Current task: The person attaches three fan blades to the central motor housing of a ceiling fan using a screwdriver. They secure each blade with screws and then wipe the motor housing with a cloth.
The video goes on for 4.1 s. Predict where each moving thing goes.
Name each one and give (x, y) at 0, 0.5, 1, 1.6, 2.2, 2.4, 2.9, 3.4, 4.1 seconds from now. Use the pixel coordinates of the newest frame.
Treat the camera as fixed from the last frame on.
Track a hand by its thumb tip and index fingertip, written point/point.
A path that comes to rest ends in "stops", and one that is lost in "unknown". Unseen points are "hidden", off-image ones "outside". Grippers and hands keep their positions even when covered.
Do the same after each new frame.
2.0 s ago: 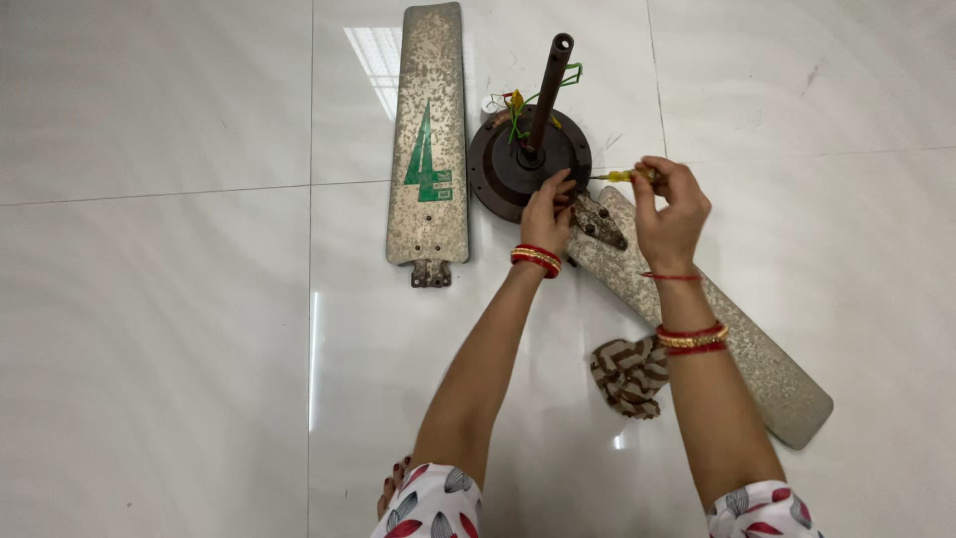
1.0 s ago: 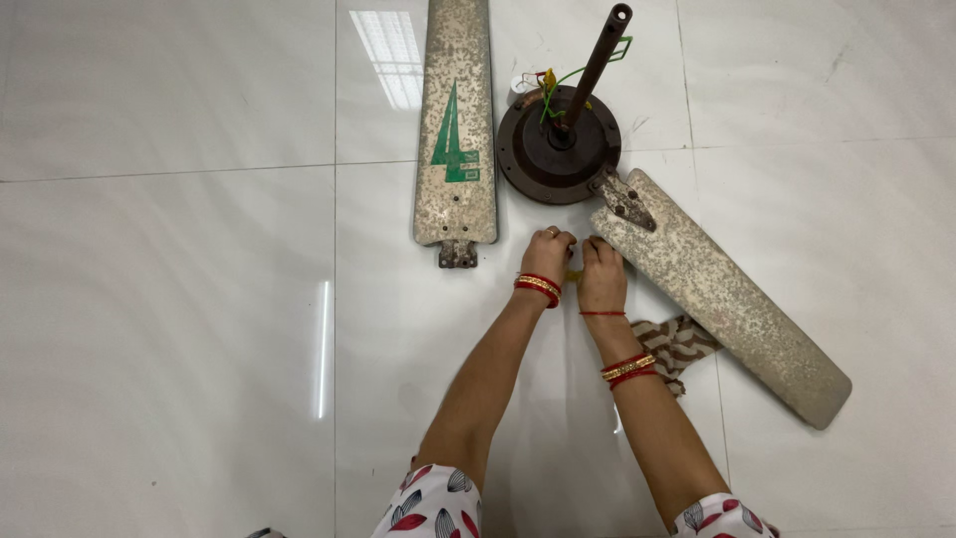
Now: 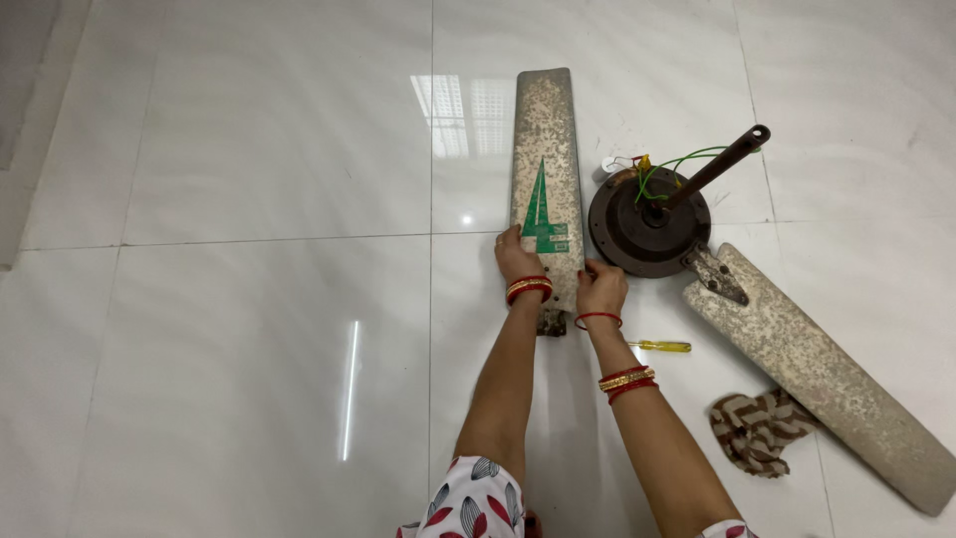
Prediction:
speckled metal fan blade: (547, 194) (513, 151) (436, 231) (443, 276) (437, 270) (436, 272) (437, 271) (437, 284) (437, 283)
left hand: (519, 253)/(517, 227) (501, 227)/(500, 210) (491, 271)/(493, 266) (531, 290)/(540, 284) (576, 263)/(562, 229) stops
right hand: (580, 273)/(584, 261) (536, 246)/(535, 238) (529, 273)/(511, 251) (577, 280)/(562, 268) (603, 231)/(602, 228) (601, 230)/(600, 221) (594, 232)/(590, 221) (584, 232)/(576, 228) (584, 227)/(575, 225)

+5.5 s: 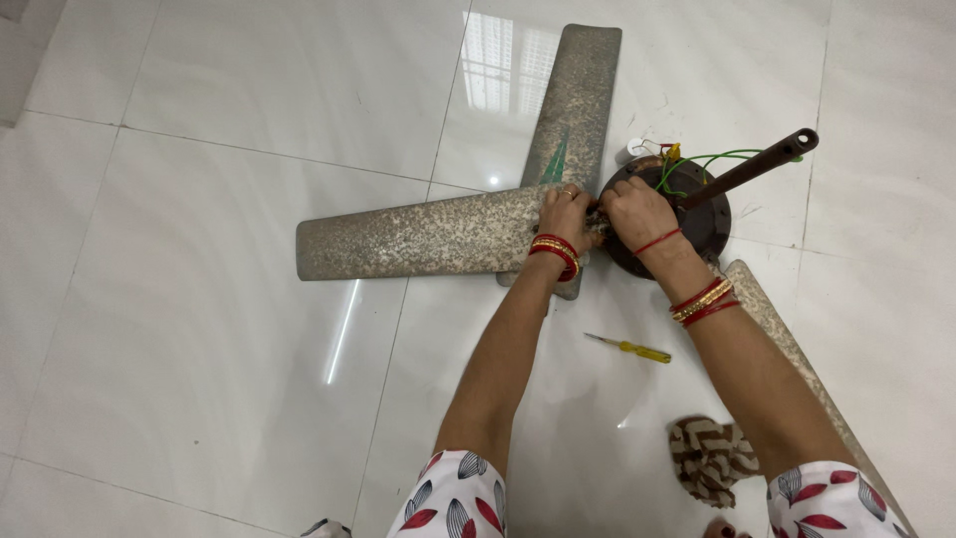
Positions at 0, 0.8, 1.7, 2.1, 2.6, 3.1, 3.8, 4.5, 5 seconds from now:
speckled metal fan blade: (447, 236) (446, 235) (449, 233) (449, 233) (448, 236) (432, 226) (415, 220) (426, 222) (426, 221)
left hand: (597, 240)/(589, 203) (599, 240)/(592, 203) (564, 188)/(570, 160) (595, 195)/(603, 160) (563, 274)/(555, 182) (546, 273)/(559, 181) stops
right hand: (615, 207)/(612, 204) (600, 202)/(614, 201) (603, 175)/(609, 171) (605, 197)/(602, 183) (619, 225)/(610, 215) (611, 224)/(604, 220) (608, 219)/(604, 217) stops

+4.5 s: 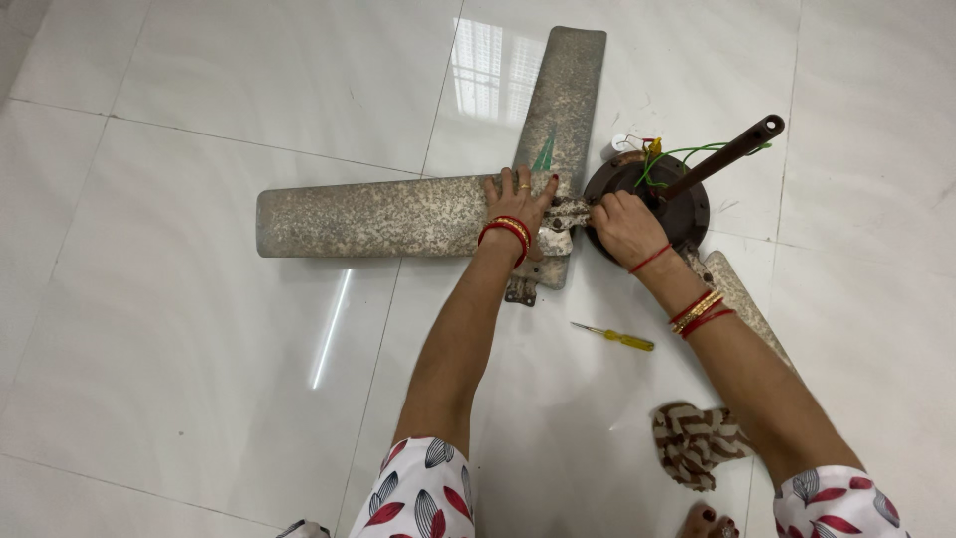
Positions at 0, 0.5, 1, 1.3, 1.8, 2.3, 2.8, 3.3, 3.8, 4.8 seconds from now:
speckled metal fan blade: (423, 217) (422, 215) (425, 220) (423, 218) (426, 222) (428, 221) (430, 221) (440, 229) (435, 225) (443, 230)
left hand: (536, 266)/(553, 175) (535, 267)/(554, 177) (537, 266)/(555, 176) (536, 265)/(555, 176) (540, 266)/(555, 177) (540, 265)/(557, 176) (539, 265)/(556, 176) (546, 266)/(556, 178) (541, 266)/(556, 179) (570, 256)/(557, 173)
right hand: (602, 219)/(603, 216) (604, 220)/(603, 217) (600, 220)/(600, 217) (608, 219)/(599, 216) (605, 213)/(605, 213) (586, 214)/(611, 214) (575, 219)/(614, 220) (608, 225)/(604, 210) (606, 216)/(609, 217) (609, 334)/(614, 313)

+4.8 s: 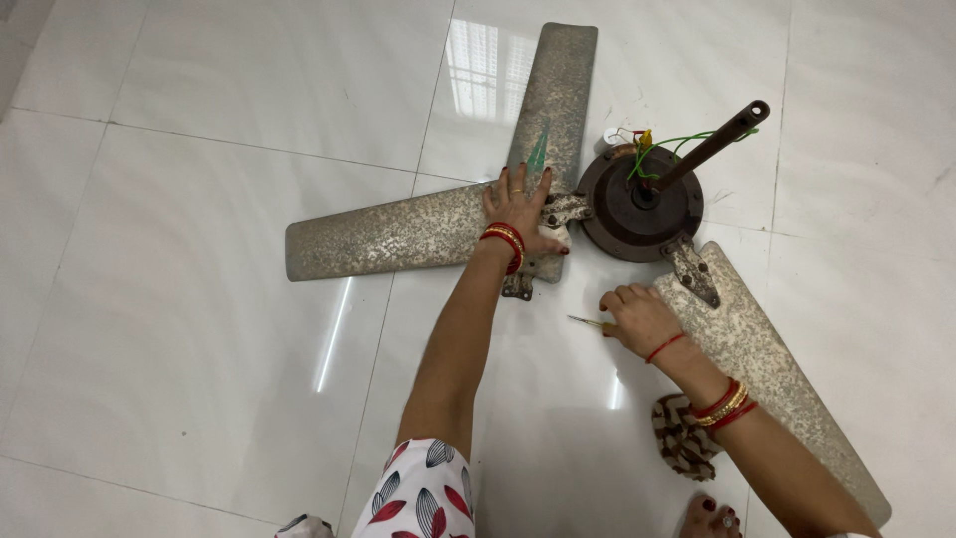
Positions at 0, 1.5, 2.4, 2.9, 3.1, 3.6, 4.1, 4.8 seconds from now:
yellow-handled screwdriver: (608, 327) (610, 214) (594, 197) (585, 188) (584, 194) (582, 183) (587, 193) (581, 193)
speckled metal fan blade: (435, 230) (423, 231) stops
left hand: (562, 253)/(547, 171) (576, 226)/(579, 212) (570, 224)/(568, 212) stops
right hand: (603, 330)/(607, 309) (611, 223)/(609, 215) (567, 189)/(578, 173) (585, 193)/(582, 175) (591, 193)/(587, 175) (588, 189)/(578, 150) (594, 182)/(591, 152) (574, 193)/(575, 158)

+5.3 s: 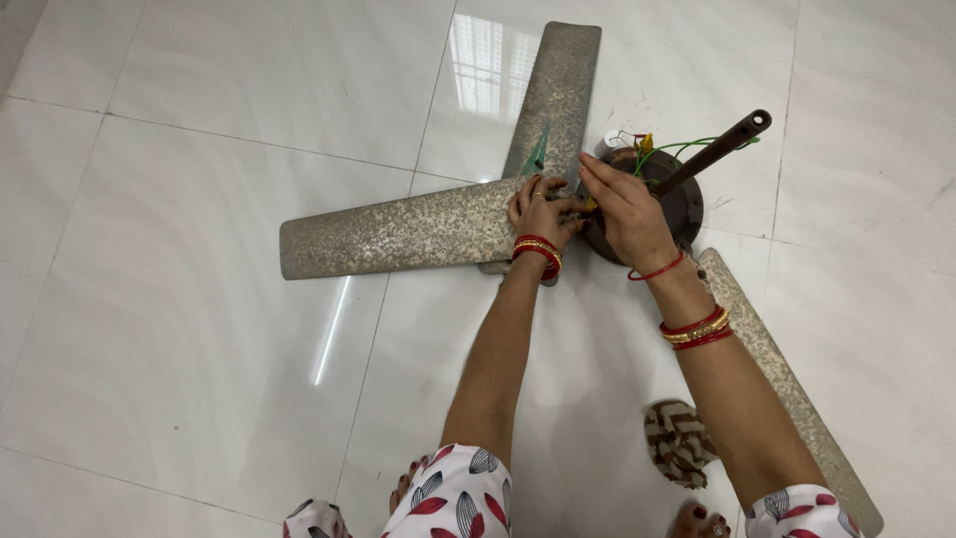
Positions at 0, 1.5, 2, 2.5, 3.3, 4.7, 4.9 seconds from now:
yellow-handled screwdriver: (592, 202) (629, 221) (545, 307) stops
speckled metal fan blade: (427, 232) (427, 231) (439, 230) (449, 229) (436, 224) stops
small dark screw: hidden hidden hidden (557, 157) (592, 192) (588, 200) (588, 202)
left hand: (584, 227)/(584, 214) (588, 232)/(590, 215) (552, 260)/(521, 181) (544, 207)/(520, 156) (536, 182)/(541, 178) stops
right hand: (594, 197)/(579, 173) (649, 209)/(659, 191) (582, 226)/(587, 222) (564, 158)/(559, 150) (606, 188)/(595, 178) (598, 202)/(593, 195) (594, 205)/(593, 197)

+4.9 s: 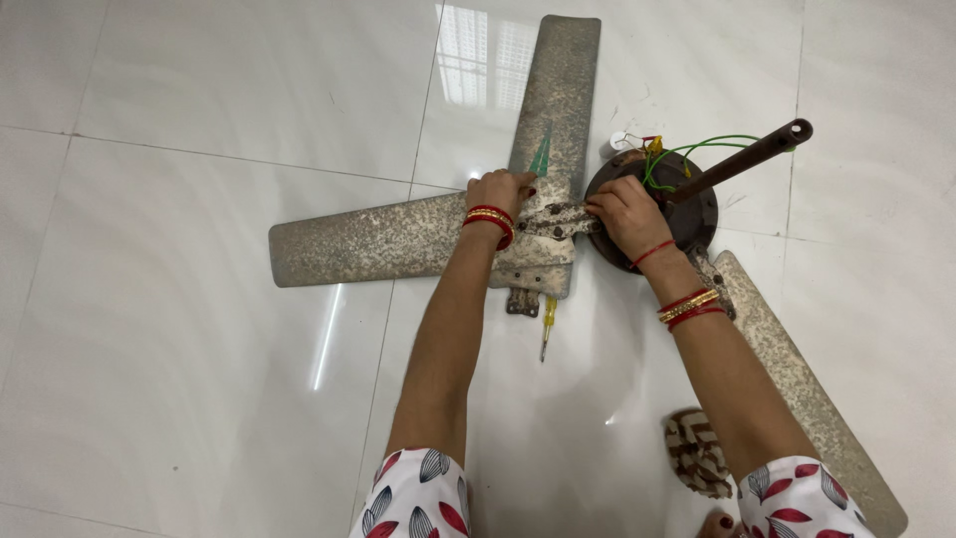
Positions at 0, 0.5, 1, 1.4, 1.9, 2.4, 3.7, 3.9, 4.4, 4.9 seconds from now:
yellow-handled screwdriver: (548, 321) (548, 321) (548, 321) (548, 321) (538, 317) (590, 296) (609, 188) (608, 189) (606, 193) (601, 199)
left hand: (530, 191)/(534, 182) (568, 206)/(578, 163) (575, 223)/(582, 167) (573, 228)/(575, 165) (560, 221)/(577, 159) (585, 215)/(587, 181) (584, 208)/(585, 198) stops
right hand: (592, 209)/(591, 201) (588, 214)/(599, 190) (588, 208)/(591, 198) (581, 209)/(590, 197) (530, 324)/(551, 314) (598, 301)/(601, 299) (602, 194)/(615, 142) (620, 178)/(613, 135) (607, 174)/(607, 157) (613, 202)/(604, 169)

